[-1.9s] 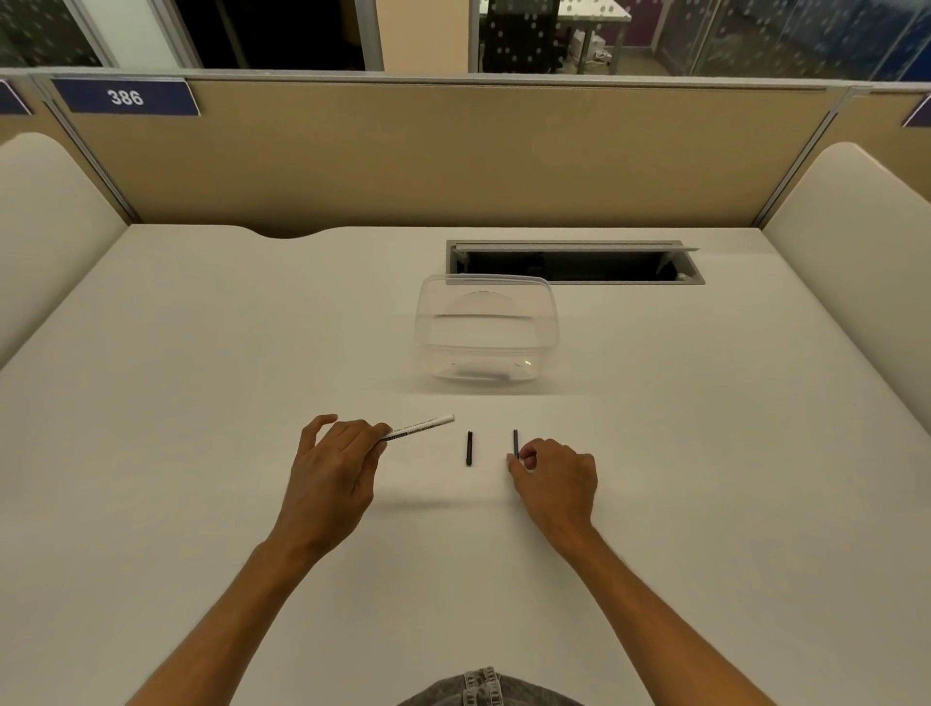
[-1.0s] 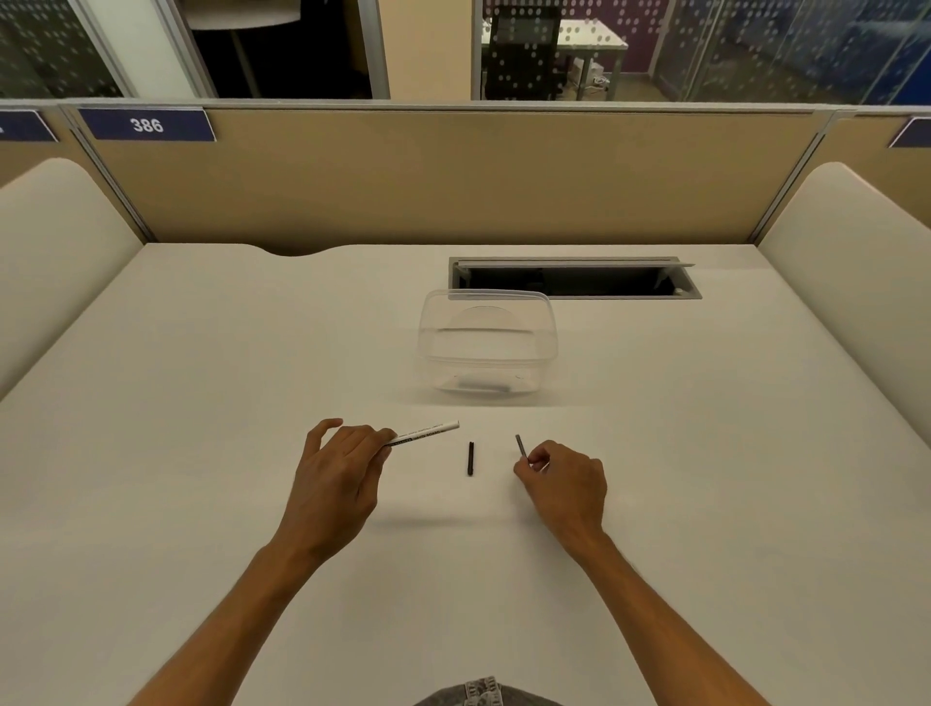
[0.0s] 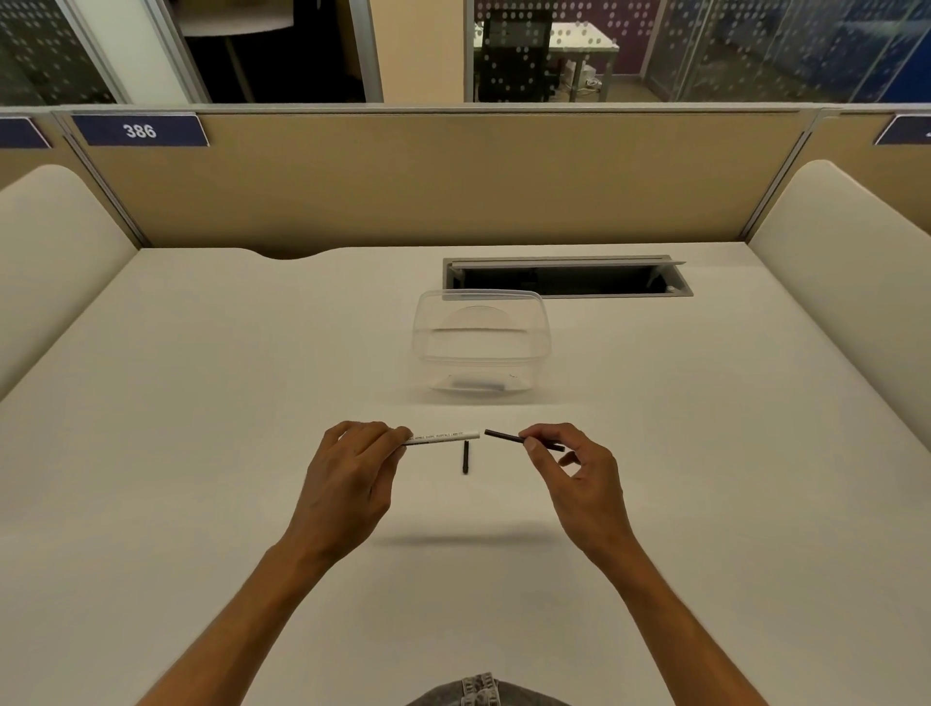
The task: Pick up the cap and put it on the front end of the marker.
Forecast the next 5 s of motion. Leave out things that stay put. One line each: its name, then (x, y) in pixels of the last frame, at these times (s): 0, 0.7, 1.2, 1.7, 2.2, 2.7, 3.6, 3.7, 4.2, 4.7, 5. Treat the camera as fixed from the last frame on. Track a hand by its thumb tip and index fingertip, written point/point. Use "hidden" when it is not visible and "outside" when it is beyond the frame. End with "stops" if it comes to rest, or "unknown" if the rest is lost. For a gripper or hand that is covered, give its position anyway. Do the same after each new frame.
white marker: (433, 440) (436, 440) (444, 442) (448, 440) (458, 440) (455, 440) (422, 439) (422, 440) (425, 438) (429, 434) (436, 435)
thin dark ink refill: (521, 440) (518, 440) (517, 427) (505, 425) hidden hidden hidden hidden hidden hidden hidden
short black marker cap: (465, 457) (465, 457) (465, 457) (465, 457) (465, 457) (465, 457) (465, 457) (465, 457) (468, 445) (491, 430) (512, 417)
left hand: (395, 448)/(404, 436) (396, 452)/(404, 435) (406, 456)/(416, 441) (413, 456)/(422, 441) (424, 457)/(432, 443) (420, 461)/(429, 449) (399, 459)/(408, 453) (398, 460)/(406, 453) (398, 458)/(407, 449) (401, 455)/(410, 442) (407, 454)/(416, 441)
right hand: (531, 443)/(524, 437) (524, 443)/(517, 438) (531, 424)/(536, 410) (521, 426)/(526, 413) (506, 430)/(512, 420) (501, 437)/(496, 419) (461, 454)/(474, 464) (460, 453)/(472, 461) (465, 450)/(473, 460) (502, 437)/(500, 441) (526, 424)/(520, 423)

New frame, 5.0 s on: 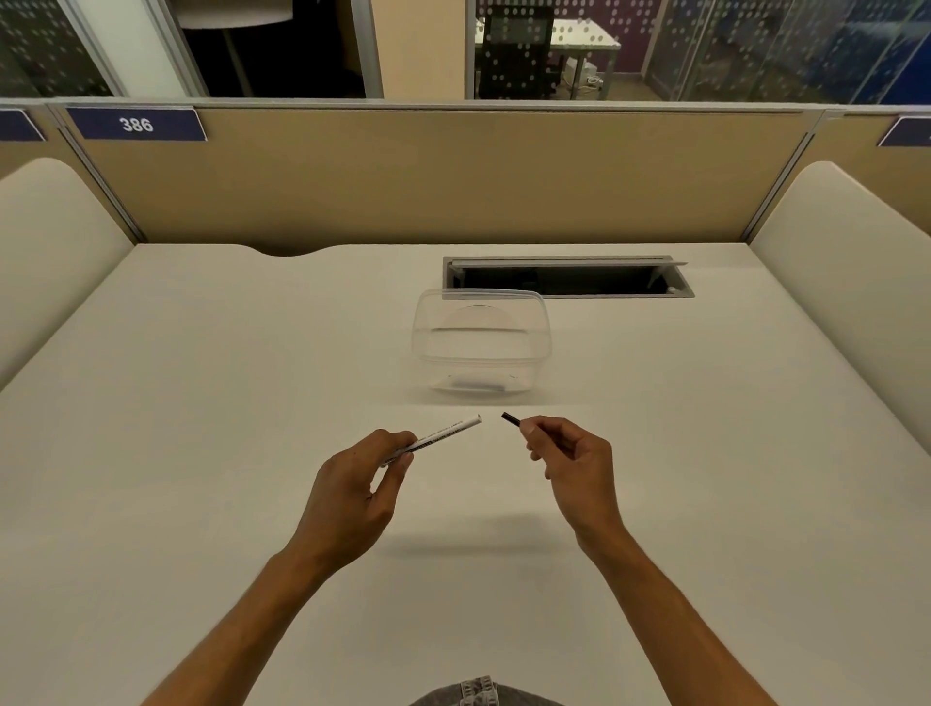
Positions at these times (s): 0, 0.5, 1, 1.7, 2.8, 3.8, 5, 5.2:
white marker: (436, 437) (440, 440) (444, 443) (451, 444) (457, 454) (463, 448) stops
short black marker cap: (514, 421) (507, 427) (505, 431) (511, 431) (512, 447) (513, 441) stops
left hand: (407, 457)/(416, 443) (407, 459)/(418, 447) (410, 459)/(422, 447) (415, 460)/(428, 445) (430, 461)/(435, 460) (430, 455)/(435, 453) stops
right hand: (527, 426)/(521, 426) (529, 430)/(517, 423) (524, 430)/(515, 424) (530, 430)/(520, 425) (521, 434)/(514, 454) (522, 433)/(519, 457) (520, 420)/(540, 471) (522, 429)/(517, 444)

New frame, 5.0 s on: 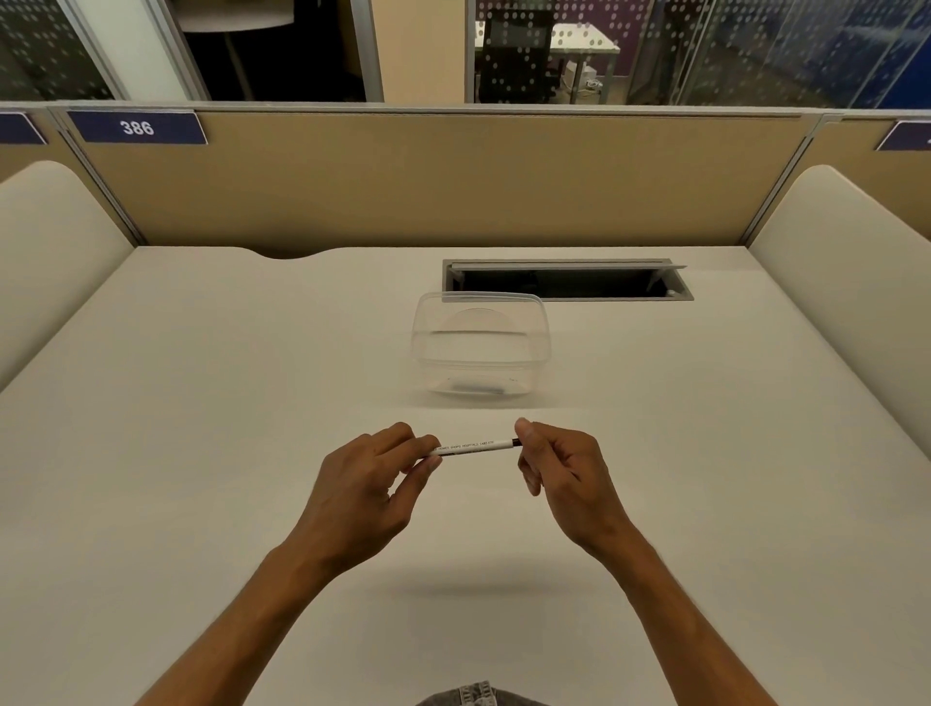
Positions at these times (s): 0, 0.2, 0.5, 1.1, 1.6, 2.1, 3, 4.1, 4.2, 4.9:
left hand: (434, 456)/(439, 454) (428, 453)/(434, 451) (424, 451)/(430, 449) (429, 455)/(434, 452) (425, 453)/(426, 457) (424, 451)/(426, 447) (438, 457)/(429, 460) (432, 452)/(426, 456) (431, 450)/(425, 453) (433, 436)/(414, 435)
right hand: (519, 424)/(539, 475) (521, 433)/(515, 447) (518, 433)/(513, 442) (518, 423)/(525, 464) (517, 440)/(515, 452) (516, 418)/(532, 472) (506, 436)/(509, 469) (502, 432)/(500, 452) (501, 429)/(502, 456) (504, 415)/(528, 461)

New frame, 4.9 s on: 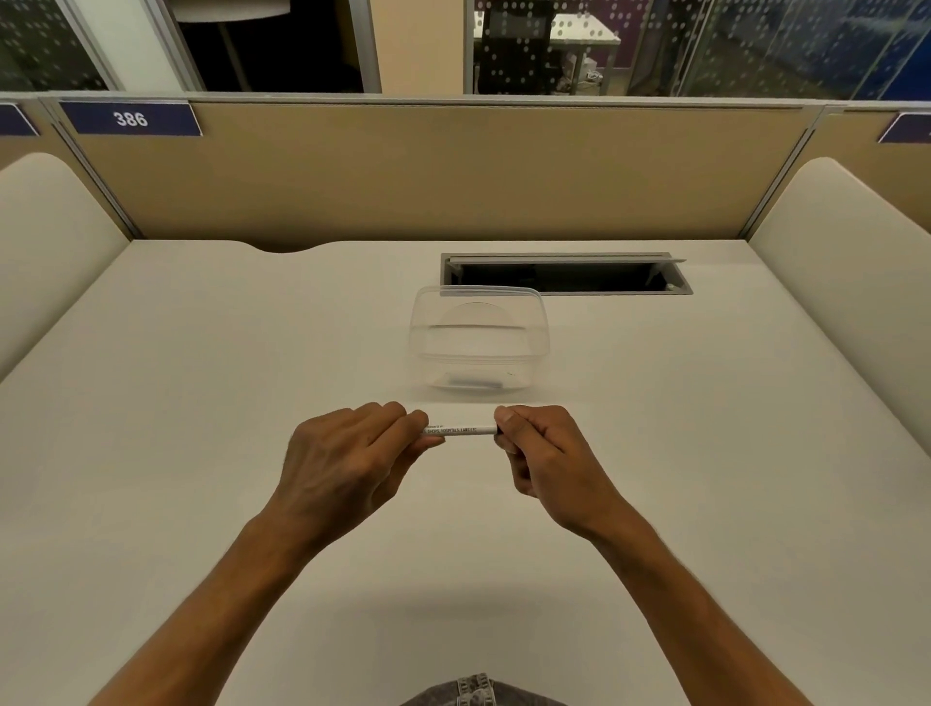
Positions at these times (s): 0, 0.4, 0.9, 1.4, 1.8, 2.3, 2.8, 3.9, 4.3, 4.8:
white marker: (452, 431) (451, 426) (452, 431) (456, 426) (451, 431) (444, 423) (443, 426) (451, 424) (456, 411) (458, 419)
left hand: (430, 430)/(411, 429) (432, 436)/(424, 436) (432, 435)/(420, 435) (439, 432)/(427, 430) (435, 433)/(426, 443) (422, 428)/(398, 426) (429, 432)/(418, 447) (437, 426)/(430, 441) (434, 421)/(408, 417) (444, 425)/(435, 443)
right hand: (501, 409)/(525, 455) (502, 416)/(499, 436) (498, 414)/(519, 458) (509, 407)/(514, 447) (503, 421)/(500, 429) (491, 399)/(510, 451) (500, 415)/(499, 422) (509, 411)/(504, 423) (511, 390)/(522, 445) (516, 407)/(519, 424)

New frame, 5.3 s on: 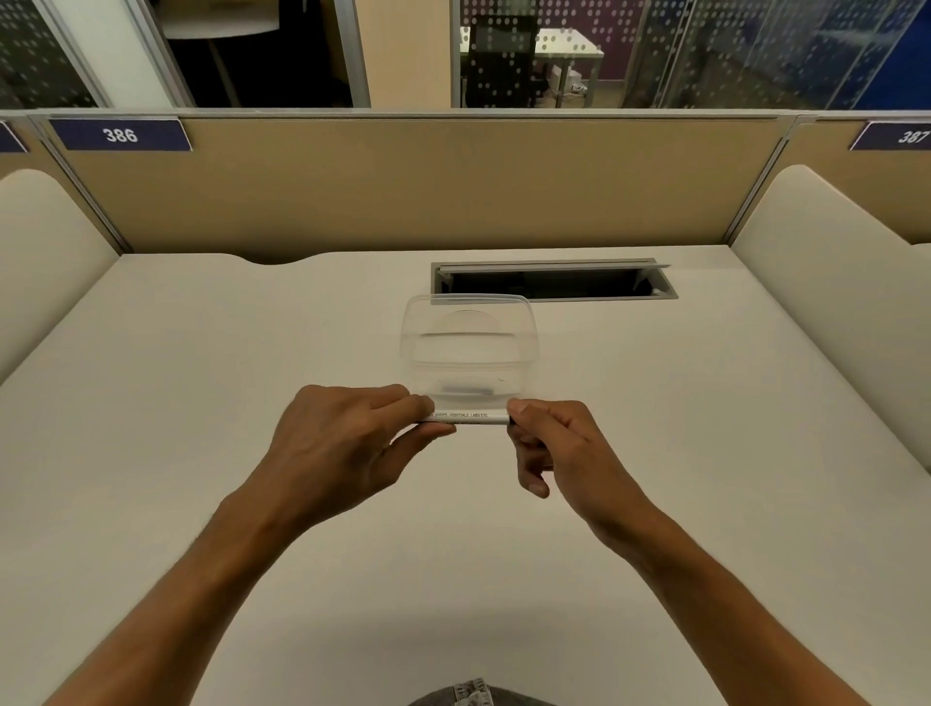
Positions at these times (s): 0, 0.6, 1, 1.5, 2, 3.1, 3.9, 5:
white marker: (461, 416) (456, 423) (455, 423) (456, 426) (447, 412) (442, 415) (441, 422) (452, 426)
left hand: (444, 432)/(425, 426) (442, 432)/(426, 438) (434, 428)/(407, 430) (441, 437)/(419, 452) (432, 424)/(413, 422) (425, 425)/(398, 429) (433, 431)/(420, 446) (439, 433)/(418, 444)
right hand: (512, 399)/(535, 451) (518, 414)/(516, 437) (509, 410)/(527, 460) (514, 410)/(511, 427) (503, 394)/(514, 442) (497, 394)/(515, 449) (497, 409)/(502, 428) (518, 425)/(504, 429)

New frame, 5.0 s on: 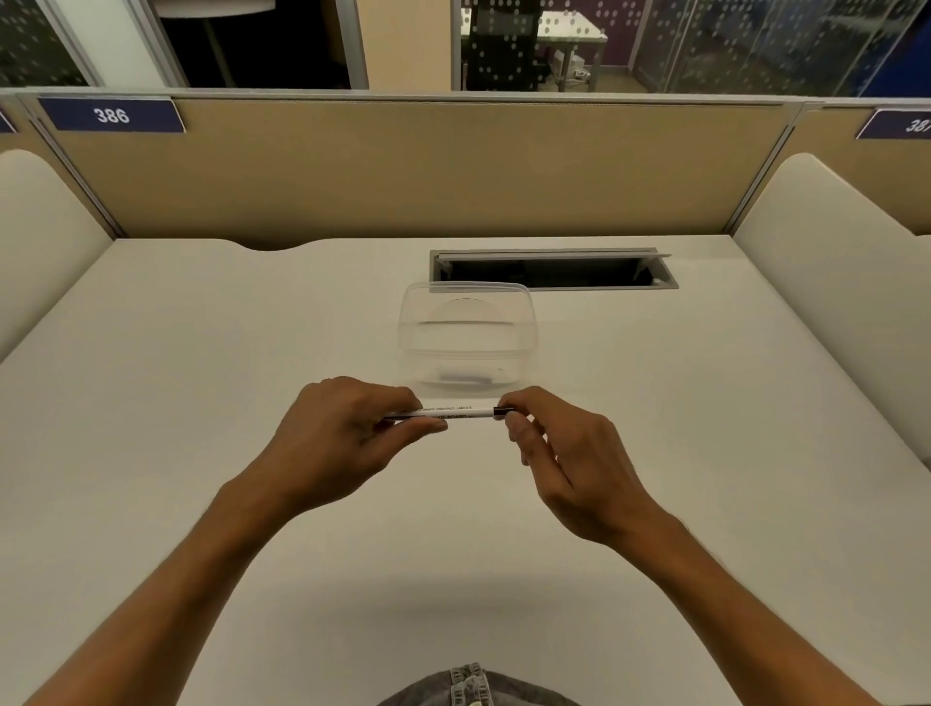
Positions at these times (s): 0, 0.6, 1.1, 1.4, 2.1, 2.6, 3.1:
white marker: (449, 413) (454, 421) (447, 418) (427, 428) (440, 447) (449, 443) (465, 443)
short black marker cap: (502, 412) (492, 417) (484, 422) (478, 425) (511, 457) hidden hidden
left hand: (436, 420)/(415, 431) (443, 422)/(429, 436) (436, 425)/(419, 435) (424, 435)/(402, 450) (423, 442)/(422, 447) (428, 447)/(415, 391) (406, 489)/(384, 440)
right hand: (517, 413)/(502, 417) (519, 406)/(516, 428) (501, 404)/(514, 444) (474, 432)/(481, 432) (481, 455)/(485, 446) (469, 462)/(479, 464) (464, 463)/(475, 473)

